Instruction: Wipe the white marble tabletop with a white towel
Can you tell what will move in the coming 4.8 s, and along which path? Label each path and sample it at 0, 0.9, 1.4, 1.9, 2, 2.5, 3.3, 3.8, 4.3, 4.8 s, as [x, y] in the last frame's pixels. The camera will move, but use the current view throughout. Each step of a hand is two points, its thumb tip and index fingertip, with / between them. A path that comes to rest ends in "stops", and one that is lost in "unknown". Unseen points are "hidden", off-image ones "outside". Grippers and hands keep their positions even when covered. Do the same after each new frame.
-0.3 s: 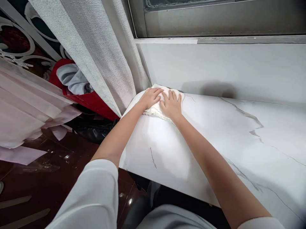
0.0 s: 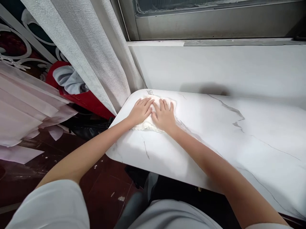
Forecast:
white towel: [153, 114] [167, 144] [177, 102] [192, 103] [193, 105] [191, 138] [225, 155] [212, 109] [229, 109] [238, 135]
left hand: [151, 108]/[154, 101] [163, 135]/[165, 124] [175, 95]/[178, 91] [191, 95]/[194, 92] [192, 98]/[194, 94] [189, 128]/[190, 119] [226, 148]/[223, 132] [213, 100]/[210, 94] [230, 100]/[225, 94] [241, 126]/[233, 113]
right hand: [153, 112]/[154, 102] [169, 141]/[164, 128] [179, 99]/[177, 92] [197, 99]/[193, 93] [197, 102]/[193, 96] [194, 136]/[190, 122] [230, 151]/[222, 135] [219, 100]/[211, 98] [236, 99]/[226, 96] [247, 125]/[235, 115]

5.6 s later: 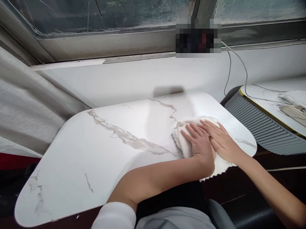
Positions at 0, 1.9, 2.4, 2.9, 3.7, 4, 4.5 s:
white towel: [206, 145] [218, 124] [233, 145] [226, 135] [196, 102] [189, 103] [191, 114]
left hand: [204, 142]/[199, 127] [220, 117]/[212, 109] [243, 143]/[232, 127] [232, 131]/[223, 118] [195, 97]/[194, 94] [189, 96]/[188, 93] [194, 108]/[190, 101]
right hand: [208, 136]/[196, 124] [220, 116]/[212, 107] [239, 140]/[230, 125] [226, 123]/[219, 113] [195, 94]/[194, 89] [189, 94]/[189, 89] [193, 104]/[192, 98]

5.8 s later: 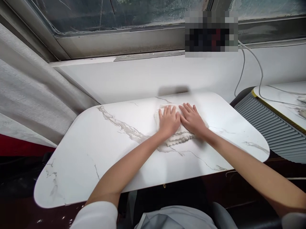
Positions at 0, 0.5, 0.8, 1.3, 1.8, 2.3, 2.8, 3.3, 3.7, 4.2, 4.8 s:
white towel: [180, 125] [168, 106] [158, 107] [159, 124] [151, 165] [136, 141] [137, 112] [118, 112] [109, 138] [76, 176] [88, 139]
left hand: [177, 112]/[175, 107] [165, 97]/[165, 93] [154, 97]/[155, 94] [156, 115]/[156, 108] [149, 155]/[150, 140] [130, 133]/[132, 124] [132, 105]/[134, 101] [114, 106]/[117, 102] [105, 130]/[110, 122] [72, 167]/[81, 152] [84, 130]/[91, 122]
right hand: [180, 114]/[179, 107] [170, 97]/[168, 93] [159, 98]/[158, 94] [161, 117]/[160, 108] [153, 163]/[150, 144] [135, 135]/[132, 126] [137, 106]/[136, 100] [118, 107]/[119, 101] [105, 138]/[109, 124] [64, 187]/[74, 161] [81, 139]/[84, 127]

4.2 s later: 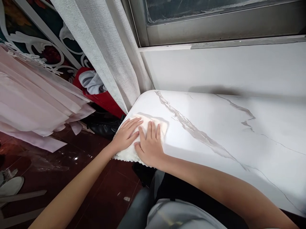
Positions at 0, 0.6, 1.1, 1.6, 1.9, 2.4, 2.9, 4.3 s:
white towel: [140, 139] [146, 114] [157, 99] [150, 110] [140, 129] [145, 145] [159, 111] [187, 151]
left hand: [139, 131]/[143, 122] [146, 106]/[150, 102] [156, 94]/[159, 90] [150, 103]/[152, 98] [139, 122]/[142, 114] [144, 139]/[147, 127] [157, 106]/[160, 100] [188, 144]/[185, 130]
right hand: [134, 142]/[139, 127] [144, 113]/[146, 104] [154, 98]/[157, 92] [147, 109]/[150, 101] [138, 130]/[139, 118] [143, 150]/[143, 133] [159, 111]/[158, 102] [190, 156]/[185, 138]

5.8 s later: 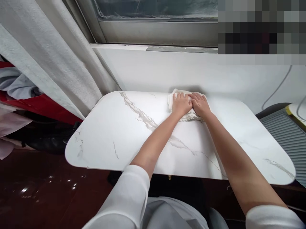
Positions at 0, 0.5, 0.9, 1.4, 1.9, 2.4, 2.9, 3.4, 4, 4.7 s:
white towel: [188, 106] [192, 136] [214, 159] [215, 136] [208, 108] [233, 112] [253, 133] [267, 158] [266, 153] [238, 113]
left hand: [190, 100]/[187, 96] [195, 129]/[192, 118] [219, 154]/[211, 135] [222, 130]/[218, 118] [211, 101]/[208, 95] [242, 105]/[233, 99] [263, 127]/[252, 115] [285, 160]/[270, 138] [276, 148]/[264, 131] [243, 106]/[237, 101]
right hand: [193, 99]/[188, 95] [196, 127]/[192, 117] [218, 152]/[211, 134] [223, 126]/[217, 117] [211, 99]/[207, 93] [240, 102]/[235, 96] [260, 123]/[253, 113] [283, 154]/[272, 137] [275, 141]/[265, 129] [243, 103]/[238, 97]

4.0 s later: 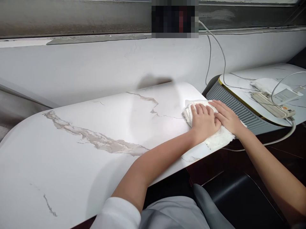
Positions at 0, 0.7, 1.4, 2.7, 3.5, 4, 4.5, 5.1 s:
white towel: [212, 123] [188, 95] [173, 95] [193, 144] [162, 122] [153, 100] [145, 101] [145, 119]
left hand: [216, 118]/[207, 106] [189, 88]/[184, 85] [175, 87]/[170, 82] [195, 140]/[186, 123] [163, 115]/[158, 103] [152, 93]/[150, 86] [142, 93]/[140, 86] [145, 115]/[141, 103]
right hand: [215, 112]/[208, 104] [189, 85]/[185, 81] [176, 84]/[172, 79] [193, 132]/[189, 120] [163, 109]/[160, 101] [154, 89]/[152, 85] [146, 89]/[144, 85] [145, 109]/[146, 101]

